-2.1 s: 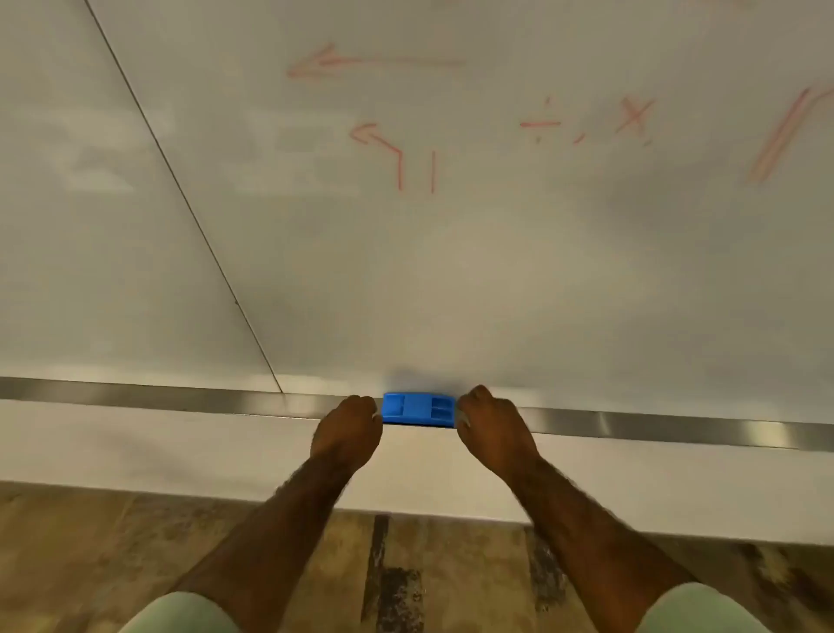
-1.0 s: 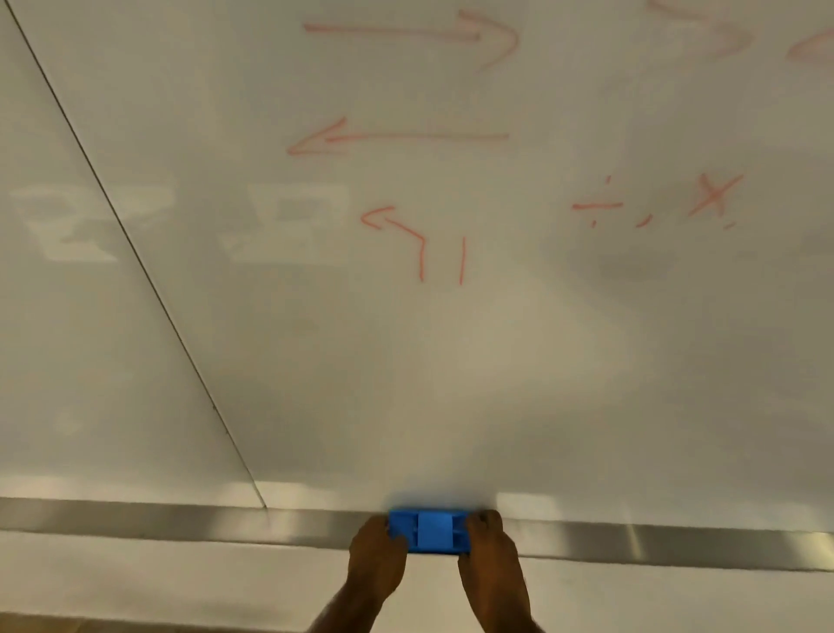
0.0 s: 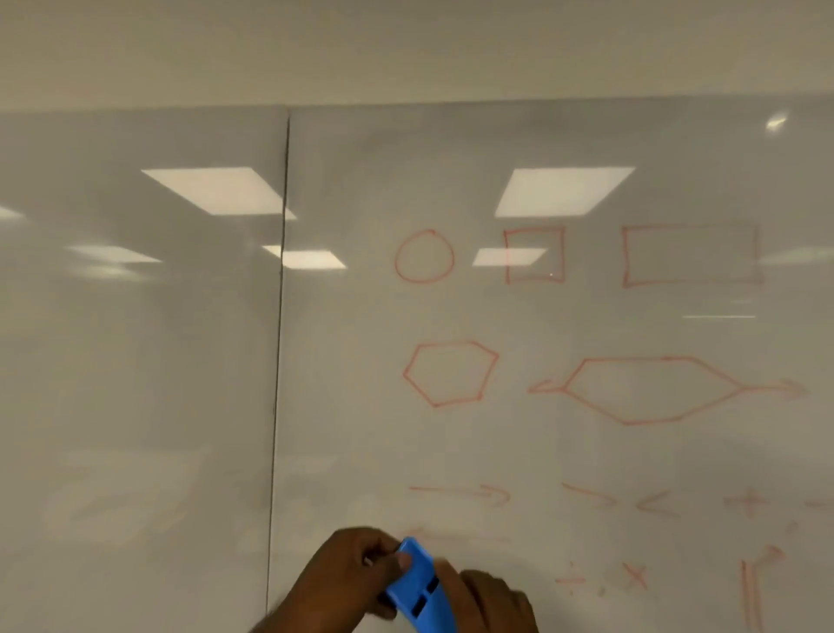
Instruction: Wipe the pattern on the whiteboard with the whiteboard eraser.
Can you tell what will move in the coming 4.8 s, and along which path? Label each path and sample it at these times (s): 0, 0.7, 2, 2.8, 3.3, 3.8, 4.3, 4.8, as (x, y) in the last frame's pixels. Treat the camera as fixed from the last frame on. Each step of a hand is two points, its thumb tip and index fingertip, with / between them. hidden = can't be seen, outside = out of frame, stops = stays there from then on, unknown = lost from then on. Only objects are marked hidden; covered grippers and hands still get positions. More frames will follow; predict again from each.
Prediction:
blue whiteboard eraser: hidden (446, 333) (442, 219) (419, 393) (423, 428) (418, 402) (409, 264) (501, 310)

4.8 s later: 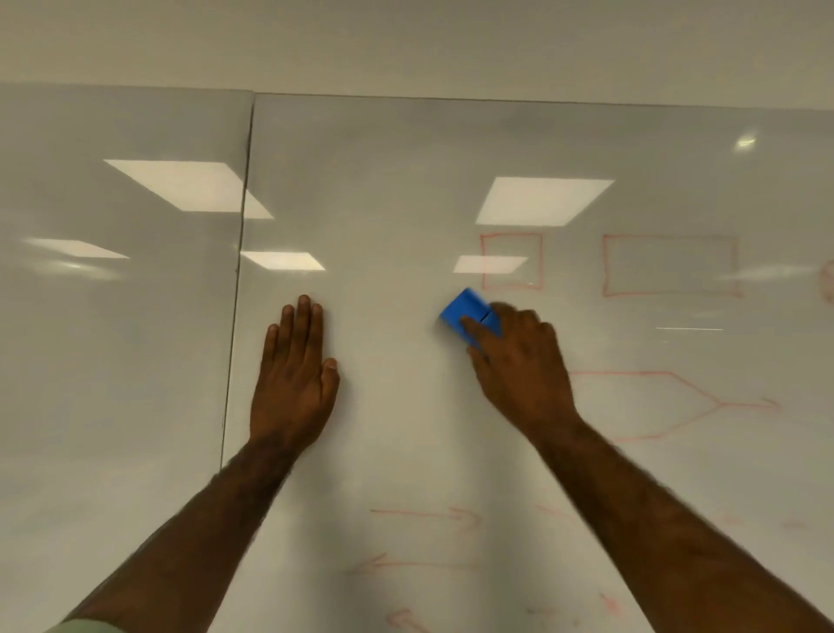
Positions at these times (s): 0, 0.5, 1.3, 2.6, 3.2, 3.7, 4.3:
blue whiteboard eraser: (476, 322) (508, 304) (474, 290) (519, 298) (524, 336) (565, 333) (459, 450)
left hand: (325, 362)/(311, 310) (421, 330)/(411, 278) (423, 328)/(411, 278) (421, 330)/(410, 278) (420, 331)/(409, 280) (423, 336)/(413, 286) (366, 429)/(361, 378)
right hand: (477, 355)/(472, 324) (509, 332)/(504, 301) (483, 323)/(470, 293) (511, 330)/(519, 296) (522, 366)/(520, 332) (568, 358)/(562, 325) (471, 476)/(453, 448)

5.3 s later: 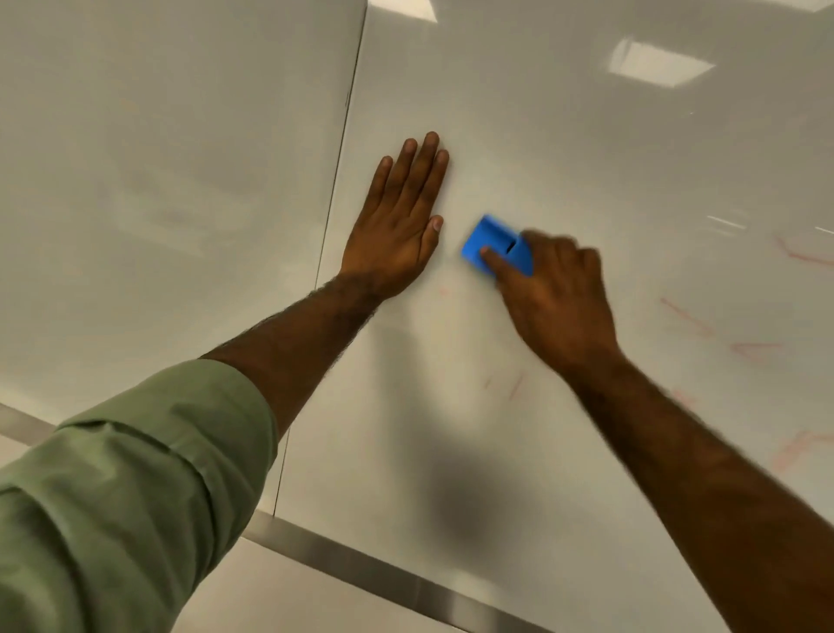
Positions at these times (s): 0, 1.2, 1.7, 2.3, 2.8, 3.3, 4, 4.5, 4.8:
blue whiteboard eraser: (502, 251) (551, 331) (615, 307) (686, 393) (742, 373) (785, 370) (618, 343) (634, 426) (667, 414)
left hand: (432, 213)/(435, 151) (449, 251)/(443, 194) (480, 285)/(486, 228) (532, 274)/(545, 213) (606, 250)/(630, 186) (611, 253)/(634, 187) (606, 257)/(636, 190) (607, 253)/(636, 188) (602, 258)/(631, 192)
right hand: (510, 275)/(495, 241) (532, 355)/(533, 336) (611, 327)/(613, 296) (652, 396)/(698, 374) (708, 372)/(749, 354) (739, 371)/(793, 356) (613, 366)/(625, 329) (611, 447)/(645, 414) (630, 424)/(668, 401)

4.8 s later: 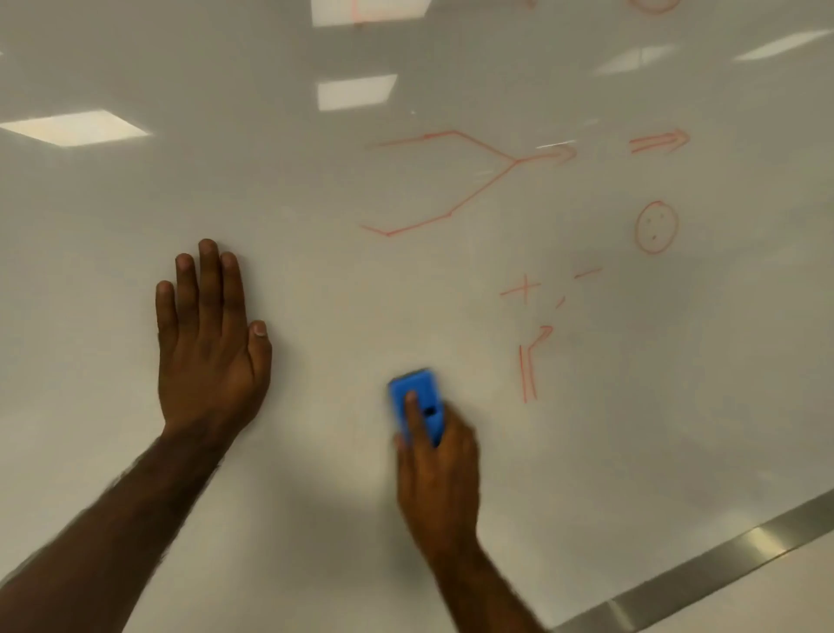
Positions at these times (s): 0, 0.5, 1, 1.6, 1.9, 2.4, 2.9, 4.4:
blue whiteboard eraser: (418, 407) (400, 220) (468, 158) (376, 169) (318, 127) (391, 174) (509, 155) (438, 54)
left hand: (250, 321)/(217, 256) (254, 321)/(225, 257) (253, 322)/(224, 260) (255, 320)/(227, 260) (248, 324)/(213, 261) (254, 317)/(215, 259) (273, 273)/(230, 214) (304, 165)/(257, 87)
right hand: (396, 438)/(411, 396) (383, 253)/(396, 198) (449, 185)/(471, 134) (375, 215)/(370, 153) (337, 165)/(315, 106) (394, 215)/(391, 158) (496, 189)/(513, 134) (445, 93)/(443, 29)

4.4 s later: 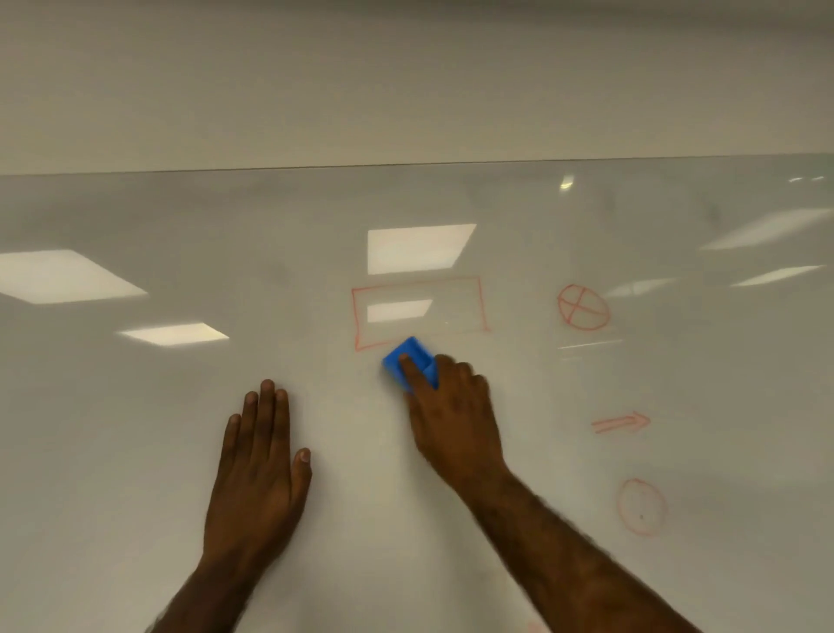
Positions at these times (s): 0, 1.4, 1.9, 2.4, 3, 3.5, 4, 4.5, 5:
blue whiteboard eraser: (414, 369) (363, 386) (338, 377) (438, 371) (401, 385) (435, 335) (470, 321) (469, 273) (478, 261)
left hand: (299, 451)/(278, 394) (359, 417)/(339, 373) (347, 412)/(302, 368) (445, 396)/(418, 352) (397, 408)/(377, 360) (433, 356)/(413, 310) (461, 340)/(452, 293) (463, 288)/(452, 246) (474, 281)/(463, 238)
right hand: (420, 394)/(418, 356) (369, 381)/(377, 366) (491, 411)/(507, 370) (480, 418)/(514, 369) (480, 419)/(515, 369) (476, 419)/(513, 370) (480, 415)/(518, 370) stops

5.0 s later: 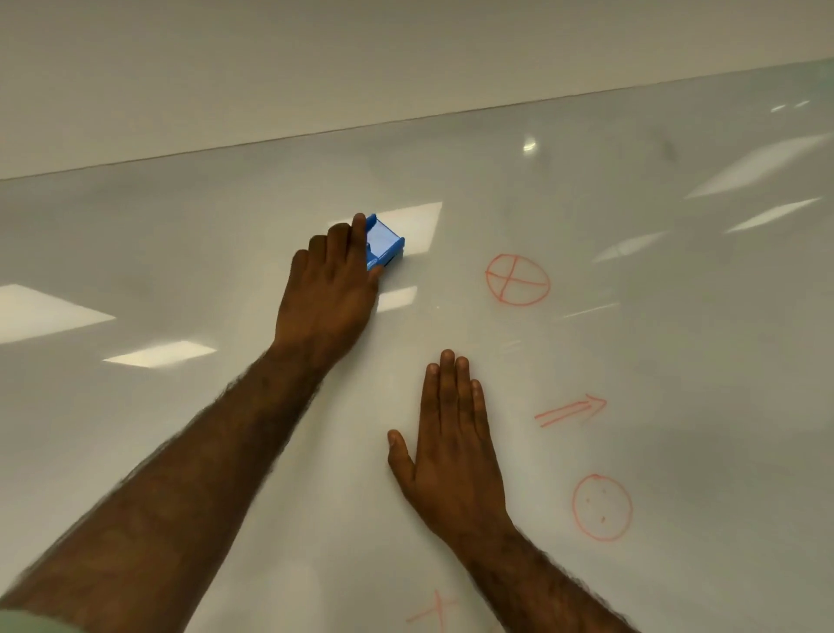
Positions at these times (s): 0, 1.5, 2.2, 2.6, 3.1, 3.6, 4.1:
blue whiteboard eraser: (375, 244) (557, 428) (614, 405) (642, 447) (612, 393) (550, 287) (510, 214)
left hand: (374, 269)/(354, 219) (563, 460)/(521, 418) (615, 429)/(579, 387) (634, 468)/(619, 412) (597, 411)/(596, 353) (547, 306)/(530, 256) (508, 232)/(492, 182)
right hand: (397, 430)/(439, 365) (668, 403)/(683, 353) (667, 402)/(682, 352) (675, 402)/(685, 355) stops

